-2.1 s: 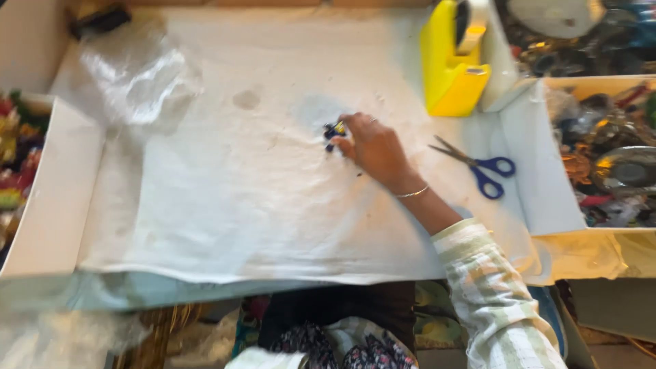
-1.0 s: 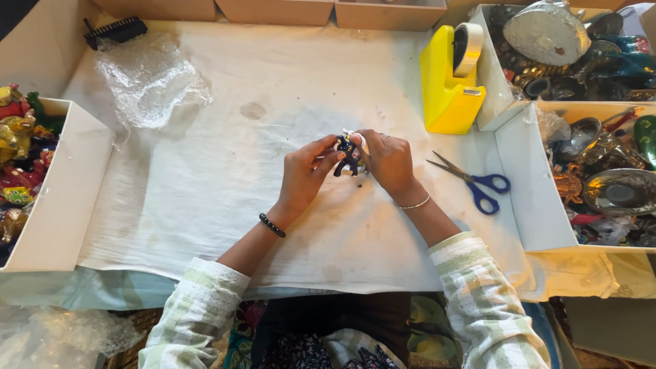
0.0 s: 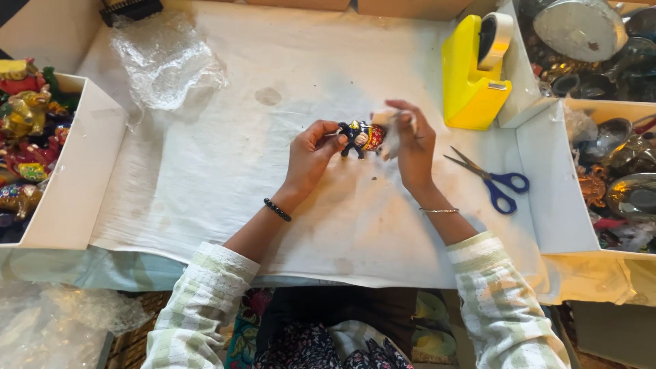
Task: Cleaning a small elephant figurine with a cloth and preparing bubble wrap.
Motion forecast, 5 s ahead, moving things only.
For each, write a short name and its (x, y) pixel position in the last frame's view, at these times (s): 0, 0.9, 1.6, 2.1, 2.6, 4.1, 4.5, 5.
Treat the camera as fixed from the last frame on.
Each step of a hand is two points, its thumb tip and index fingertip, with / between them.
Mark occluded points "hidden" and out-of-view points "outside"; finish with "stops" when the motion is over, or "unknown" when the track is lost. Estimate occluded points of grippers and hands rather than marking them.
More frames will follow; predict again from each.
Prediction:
small dark blue painted elephant figurine: (362, 138) (347, 135) (326, 142) (357, 144) (351, 138) (369, 148) (356, 146) (359, 150)
small white cleaning cloth: (387, 129) (373, 142) (335, 158) (378, 142) (380, 154) (416, 110) (364, 146) (383, 138)
left hand: (344, 139)/(342, 131) (323, 124)/(327, 120) (301, 112)/(340, 109) (331, 122)/(349, 119) (331, 123)/(345, 119) (363, 163)/(357, 126) (358, 149)/(351, 130) (349, 130)/(343, 141)
right hand: (400, 119)/(387, 106) (360, 142)/(358, 130) (328, 181)/(322, 134) (347, 161)/(355, 149) (367, 146)/(383, 99) (424, 104)/(415, 103) (354, 162)/(352, 126) (364, 147)/(374, 131)

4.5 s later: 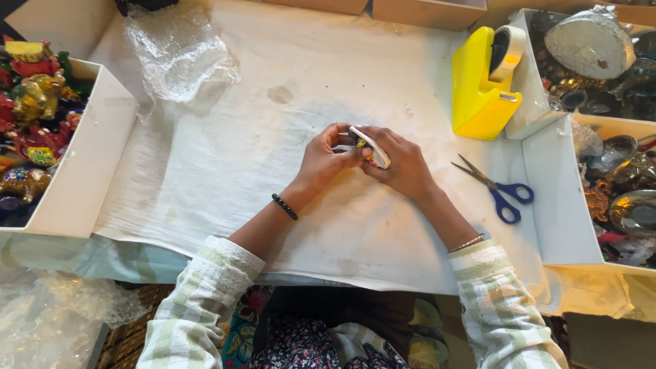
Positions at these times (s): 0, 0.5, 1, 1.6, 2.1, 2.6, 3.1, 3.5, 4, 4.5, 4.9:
small dark blue painted elephant figurine: (363, 147) (366, 151) (344, 147) (374, 147) (342, 153) (369, 154) (366, 149) (362, 153) (370, 145) (347, 115) (349, 117)
small white cleaning cloth: (371, 147) (391, 140) (355, 156) (404, 135) (352, 163) (391, 139) (404, 119) (379, 155) (394, 150) (385, 143) (385, 152)
left hand: (366, 150)/(359, 130) (357, 131)/(350, 141) (335, 125)/(337, 130) (356, 133)/(349, 147) (339, 125)/(338, 150) (357, 136)/(343, 161) (345, 123)/(337, 154) (342, 122)/(333, 162) (348, 124)/(347, 151) (317, 108)/(332, 136) (322, 109)/(337, 135)
right hand: (361, 163)/(360, 126) (371, 148)/(381, 132) (347, 182)/(347, 134) (388, 131)/(384, 134) (349, 179)/(356, 126) (380, 137)/(371, 136) (448, 115)/(410, 88) (355, 169)/(359, 131) (399, 127)/(374, 139) (391, 133)/(400, 105) (402, 145)/(397, 133)

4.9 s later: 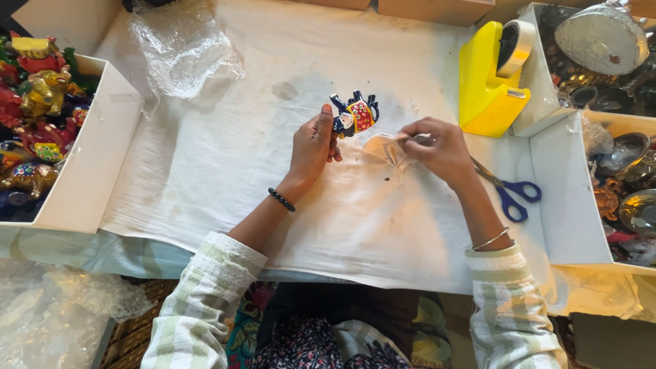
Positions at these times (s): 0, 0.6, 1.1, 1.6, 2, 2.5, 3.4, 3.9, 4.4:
small dark blue painted elephant figurine: (354, 115) (366, 124) (377, 147) (400, 149) (394, 152) (370, 152) (382, 138) (376, 142) (370, 145)
small white cleaning cloth: (390, 150) (404, 110) (377, 136) (385, 131) (406, 186) (371, 133) (405, 174) (350, 144) (381, 135)
left hand: (327, 106)/(341, 133) (343, 114)/(344, 146) (356, 130)/(359, 160) (379, 153)/(368, 142) (380, 155)/(367, 150) (363, 138)/(365, 143) (359, 124)/(356, 153) (342, 118)/(349, 141) (348, 117)/(346, 149)
right hand: (407, 143)/(402, 131) (415, 128)/(417, 118) (369, 157)/(368, 123) (414, 116)/(394, 125) (409, 118)/(386, 133) (394, 152)/(394, 116) (409, 115)/(386, 133) (358, 164)/(356, 129) (365, 157)/(382, 132)

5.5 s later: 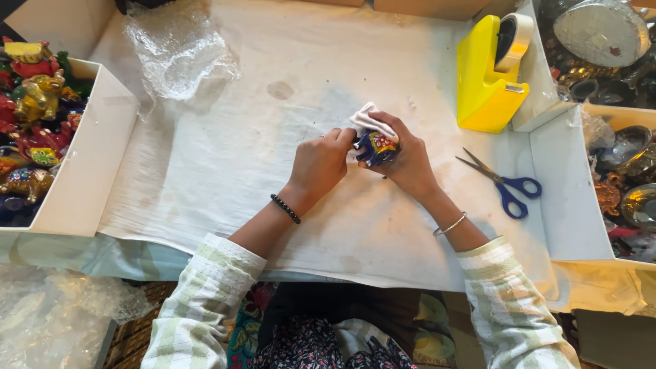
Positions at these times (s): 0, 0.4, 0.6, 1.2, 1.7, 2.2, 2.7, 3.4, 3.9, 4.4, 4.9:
small dark blue painted elephant figurine: (375, 148) (353, 133) (354, 124) (356, 158) (367, 157) (358, 126) (362, 157) (377, 151) (374, 153) (375, 150) (379, 149)
small white cleaning cloth: (373, 121) (371, 133) (381, 125) (365, 127) (378, 123) (396, 127) (370, 138) (392, 132) (398, 134) (392, 130) (407, 131)
left hand: (344, 147)/(350, 141) (338, 140)/(338, 137) (336, 136)/(335, 133) (340, 135)/(341, 128) (349, 141)/(355, 132) (343, 134)/(340, 124) (365, 168)/(359, 149) (361, 156)/(361, 133) (359, 153)/(359, 136) (365, 157)/(357, 141) (367, 157)/(356, 143)
right hand: (359, 164)/(371, 113) (377, 156)/(367, 124) (386, 138)/(383, 117) (365, 161)/(349, 144) (377, 138)/(368, 114) (405, 125)/(406, 133) (372, 162)/(363, 133) (389, 126)/(374, 130) (393, 125)/(383, 134) (397, 124)/(392, 128) (396, 123)/(398, 134)

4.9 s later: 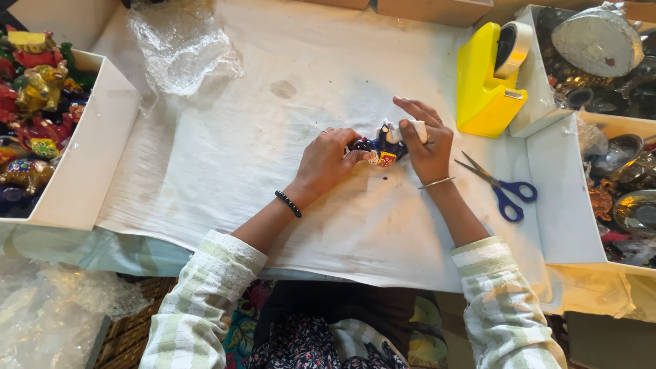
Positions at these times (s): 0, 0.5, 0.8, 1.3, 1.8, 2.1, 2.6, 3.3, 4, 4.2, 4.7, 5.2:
small dark blue painted elephant figurine: (381, 149) (383, 147) (380, 148) (376, 143) (375, 137) (370, 138) (373, 136) (371, 160) (375, 174) (385, 165) (376, 143) (377, 129)
small white cleaning cloth: (410, 131) (416, 130) (424, 132) (411, 134) (417, 128) (396, 134) (415, 126) (398, 129) (372, 147) (390, 128) (407, 116) (371, 160)
left hand: (369, 156)/(359, 143) (371, 155)/(361, 142) (368, 156)/(358, 143) (368, 151)/(355, 140) (369, 148)/(352, 142) (370, 149)/(352, 144) (368, 149)/(350, 143) (342, 142)/(355, 122) (341, 142)/(360, 113) (371, 151)/(364, 112) (369, 147)/(366, 133) (365, 150)/(369, 131)
right hand: (399, 123)/(401, 134) (409, 124)/(403, 135) (433, 110)/(420, 108) (394, 155)/(399, 139) (396, 137)/(405, 118) (393, 140)/(391, 122) (417, 120)/(420, 114) (405, 128)/(398, 138) (368, 170)/(359, 156) (384, 142)/(377, 133) (432, 122)/(420, 100) (365, 159)/(376, 114)

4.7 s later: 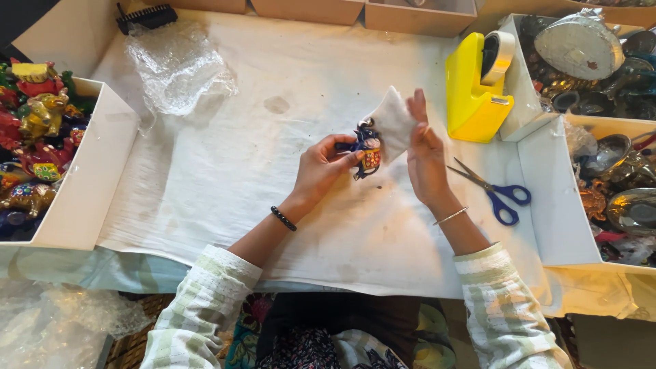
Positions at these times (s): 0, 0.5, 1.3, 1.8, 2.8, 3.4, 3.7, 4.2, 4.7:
small dark blue painted elephant figurine: (366, 151) (365, 137) (374, 156) (358, 143) (362, 138) (376, 164) (362, 138) (375, 166) (368, 161)
small white cleaning cloth: (393, 123) (360, 167) (416, 123) (365, 161) (373, 152) (386, 145) (374, 149) (395, 137) (381, 146)
right hand: (417, 128)/(404, 107) (354, 166)/(363, 123) (413, 129)/(454, 93) (366, 156)/(372, 117) (365, 150)/(373, 122) (389, 135)/(365, 141) (359, 159)/(368, 130) (389, 134)/(373, 144) (371, 146)/(368, 141)

